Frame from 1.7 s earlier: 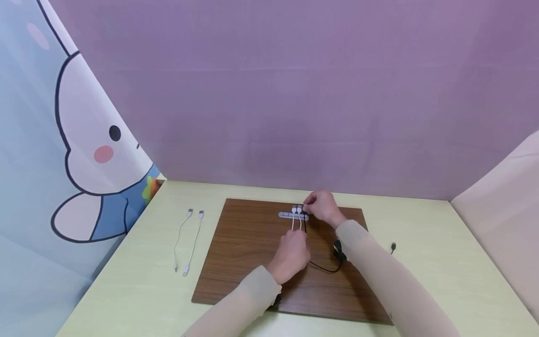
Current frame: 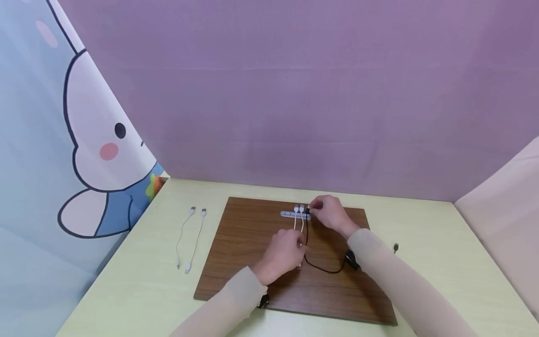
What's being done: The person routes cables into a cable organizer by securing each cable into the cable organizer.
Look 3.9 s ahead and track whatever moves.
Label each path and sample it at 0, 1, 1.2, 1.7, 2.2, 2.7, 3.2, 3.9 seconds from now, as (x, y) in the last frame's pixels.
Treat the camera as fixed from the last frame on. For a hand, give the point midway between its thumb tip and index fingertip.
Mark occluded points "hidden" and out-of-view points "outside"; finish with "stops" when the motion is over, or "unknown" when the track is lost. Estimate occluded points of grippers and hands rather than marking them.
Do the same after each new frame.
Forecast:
black USB cable: (338, 271) (353, 250) stops
left hand: (304, 248) (259, 228) (251, 227) (229, 218) (210, 211) (203, 212) (203, 212) (207, 211)
right hand: (309, 210) (294, 229) (290, 230) (282, 238) (272, 245) (258, 244) (252, 246) (244, 241)

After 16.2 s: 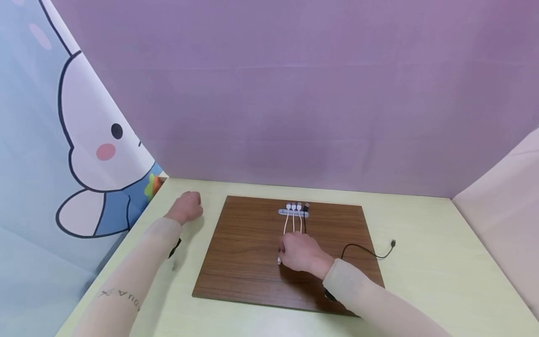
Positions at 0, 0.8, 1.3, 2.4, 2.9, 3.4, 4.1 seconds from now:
short white USB cable: (175, 251) (189, 237) (203, 239) (239, 223) (256, 221) (265, 220) (267, 222)
left hand: (196, 208) (218, 203) (233, 203) (262, 195) (272, 193) (276, 187) (271, 190)
right hand: (279, 256) (271, 250) (260, 250) (245, 249) (251, 254) (262, 256) (264, 257)

